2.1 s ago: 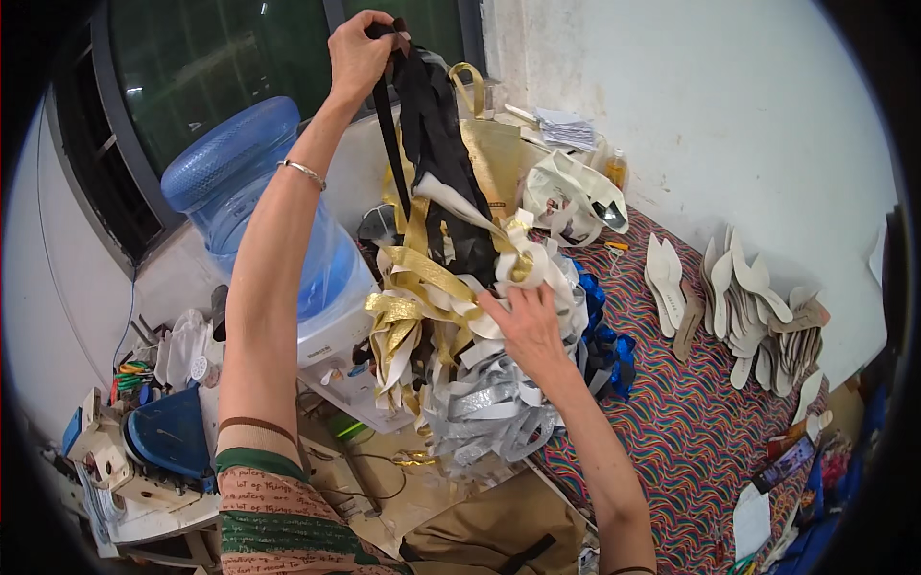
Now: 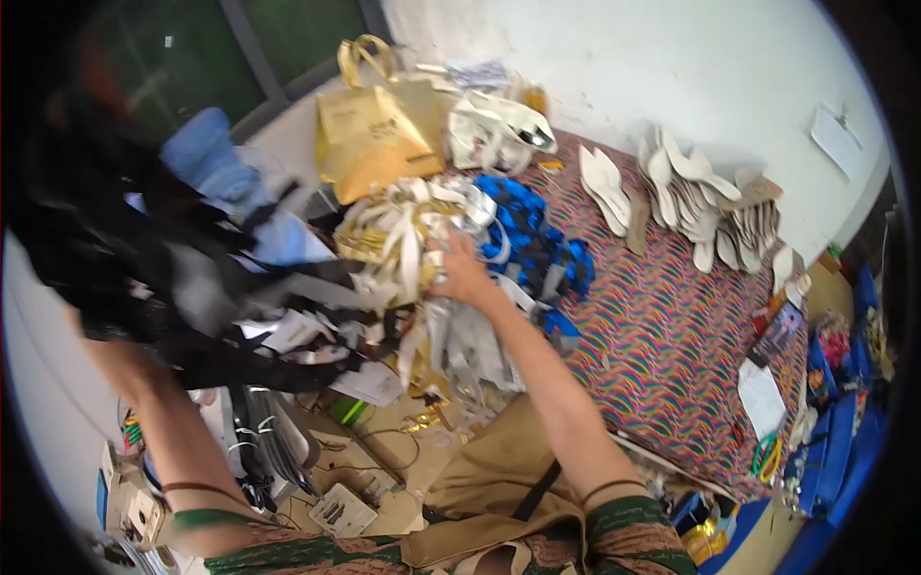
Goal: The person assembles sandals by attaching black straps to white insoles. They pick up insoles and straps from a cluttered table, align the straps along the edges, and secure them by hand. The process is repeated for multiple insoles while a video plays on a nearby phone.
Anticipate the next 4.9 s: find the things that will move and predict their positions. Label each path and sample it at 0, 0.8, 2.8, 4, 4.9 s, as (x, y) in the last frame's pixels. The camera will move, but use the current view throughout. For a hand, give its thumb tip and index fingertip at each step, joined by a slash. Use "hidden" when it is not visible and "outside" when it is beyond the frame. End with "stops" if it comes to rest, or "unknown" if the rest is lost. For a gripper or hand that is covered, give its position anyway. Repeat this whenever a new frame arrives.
large bundle of black straps with white tie: (166, 273) (617, 309) (201, 351) (605, 393) (680, 490)
dark brown strap: hidden (482, 277) (431, 155) hidden (411, 227)
right hand: (431, 294)/(427, 244) (650, 213)/(640, 169) (430, 98)/(437, 81) (746, 345)/(732, 212) (711, 459)/(718, 430)

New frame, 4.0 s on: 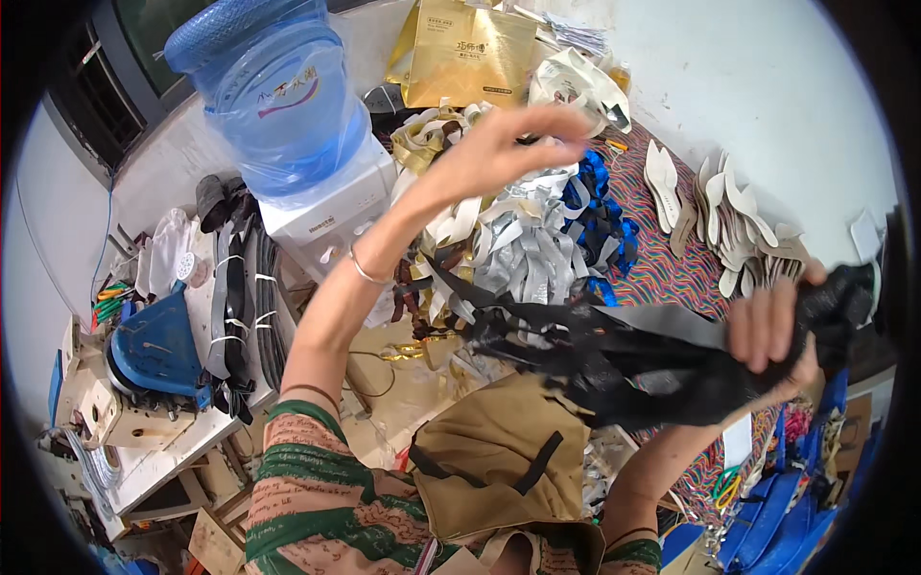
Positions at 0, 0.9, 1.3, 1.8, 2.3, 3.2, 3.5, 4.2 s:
large bundle of black straps with white tie: (684, 359) (672, 475) (709, 558) (683, 550) (703, 486) (699, 438) (687, 443) (682, 437)
left hand: (572, 156)/(586, 128) (491, 214)/(502, 195) (494, 206)/(509, 186) (567, 269)/(580, 257) (542, 222)/(552, 219) (693, 447)/(699, 434) (688, 443)/(689, 434) (692, 421)/(688, 423)
right hand: (811, 344)/(817, 244) (706, 452)/(713, 428) (767, 524)/(781, 496) (726, 548)/(740, 526) (683, 475)/(690, 475) (692, 458)/(717, 448) (683, 454)/(697, 437) (685, 444)/(695, 442)

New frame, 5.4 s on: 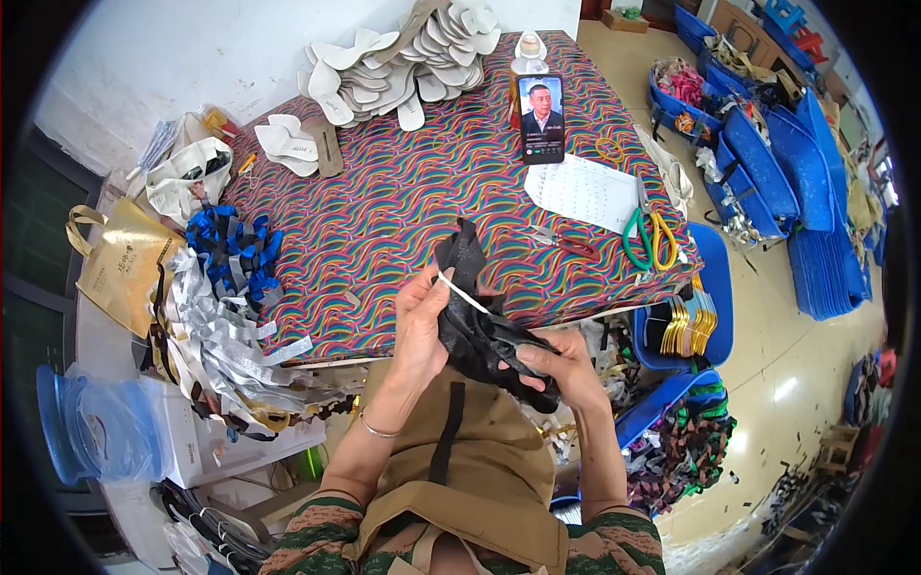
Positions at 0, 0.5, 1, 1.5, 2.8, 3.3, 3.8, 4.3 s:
large bundle of black straps with white tie: (478, 323) (451, 327) (285, 324) hidden (188, 349) stops
small bunch of black straps: (530, 367) (538, 369) (685, 402) (719, 396) (554, 323) (555, 326) (586, 346) (572, 341)
left hand: (444, 272)/(462, 262) (398, 255)/(415, 249) (135, 276)/(143, 259) unknown
right hand: (519, 352)/(508, 361) (543, 362)/(538, 357) (781, 384)/(772, 373) (744, 382)/(738, 373) (586, 336)/(569, 328) (593, 329)/(588, 315) (666, 301)/(662, 298) (684, 307)/(685, 300)

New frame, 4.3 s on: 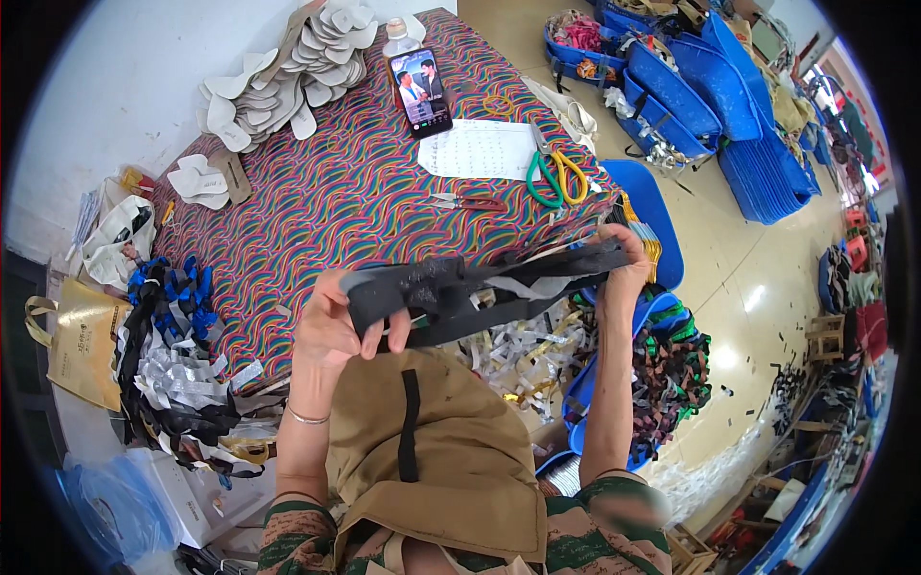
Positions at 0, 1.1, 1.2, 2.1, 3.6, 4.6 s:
small bunch of black straps: (482, 290) (510, 319) (498, 309) (308, 411) (328, 286) (335, 295)
left hand: (355, 354)/(376, 311) (369, 412)/(409, 342) (348, 381)/(386, 315) (185, 410)/(197, 386) (213, 277)/(228, 213) (207, 278)/(226, 229)
right hand: (602, 231)/(601, 224) (664, 205)/(664, 208) (649, 223)/(646, 209) (383, 392)/(396, 380) (401, 343)/(394, 316) (442, 275)/(416, 270)

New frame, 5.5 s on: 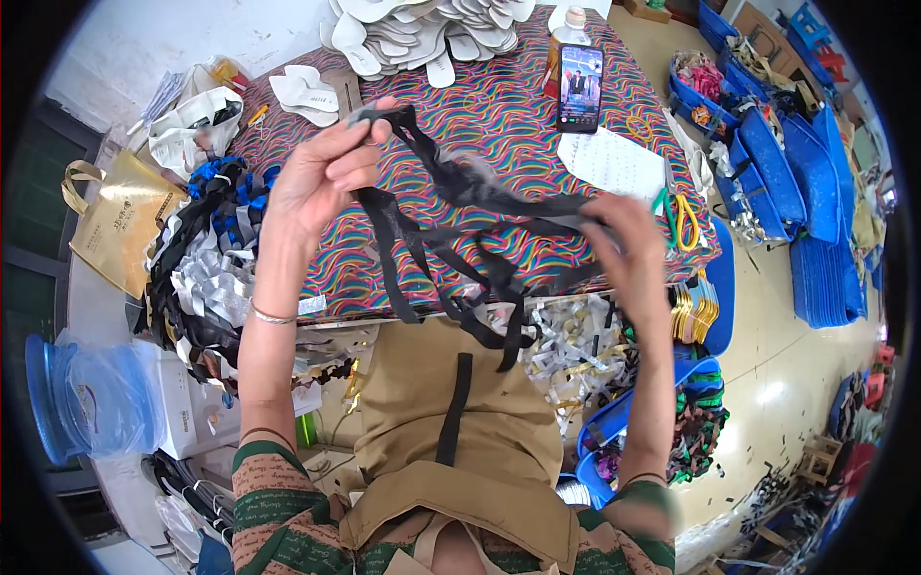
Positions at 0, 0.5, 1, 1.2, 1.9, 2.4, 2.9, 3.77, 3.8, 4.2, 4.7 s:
small bunch of black straps: (468, 230) (460, 241) (486, 239) (488, 246) (497, 253) (488, 278) (453, 228) (420, 269) (416, 271) (281, 333) (441, 349)
left hand: (354, 126)/(387, 105) (380, 150)/(388, 124) (483, 277)/(489, 235) (481, 284)/(486, 246) (274, 224)/(280, 167) (258, 177)/(293, 156) (284, 122)/(310, 114) (168, 192)/(218, 153) (159, 205)/(217, 158) (96, 388)/(122, 273) (269, 390)/(282, 338)
right hand: (590, 231)/(595, 202) (514, 273)/(494, 253) (520, 273)/(511, 261) (542, 274)/(533, 261) (750, 304)/(746, 284) (718, 276)/(717, 262) (506, 307)/(509, 281) (688, 301)/(704, 288) (654, 303)/(673, 277) (454, 331)/(443, 287) (644, 329)/(628, 297)

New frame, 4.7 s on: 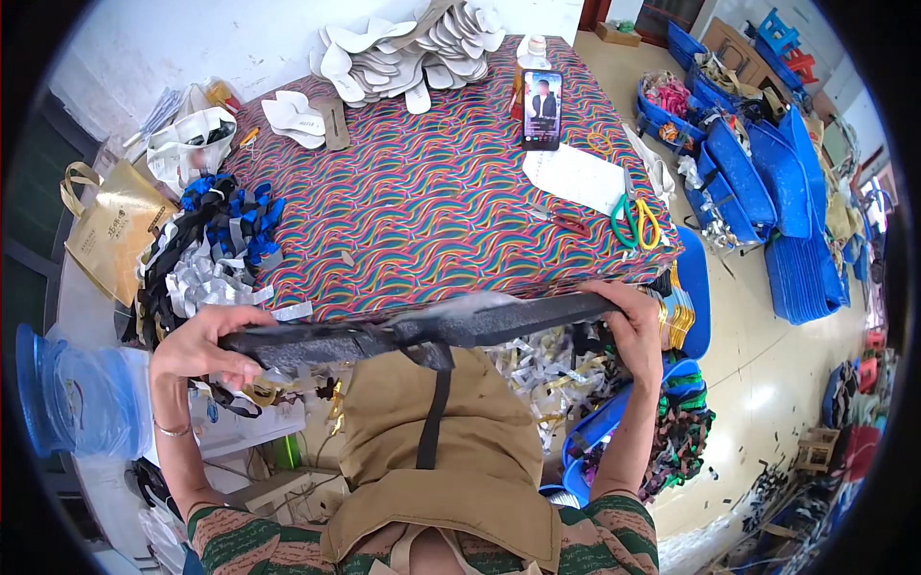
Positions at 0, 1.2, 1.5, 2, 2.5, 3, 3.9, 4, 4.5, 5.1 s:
small bunch of black straps: (417, 333) (356, 406) (368, 392) (376, 388) (329, 399) (333, 370) (365, 361) (364, 355) (370, 354) (408, 343)
left hand: (258, 375)/(272, 329) (284, 435)/(300, 418) (307, 436)/(317, 419) (329, 423)/(349, 405) (316, 350)/(324, 339) (341, 361)/(356, 353) (366, 375)/(379, 355) (370, 373)/(382, 371) (314, 357)/(321, 363) (315, 396)/(313, 396)
right hand: (608, 316)/(590, 286) (411, 336)/(401, 325) (463, 302)/(451, 288) (431, 295)/(420, 283) (317, 294)/(287, 288) (313, 253)/(290, 243) (376, 242)/(356, 229) (385, 242)/(364, 229) (524, 208)/(514, 180) (667, 145)/(650, 107)

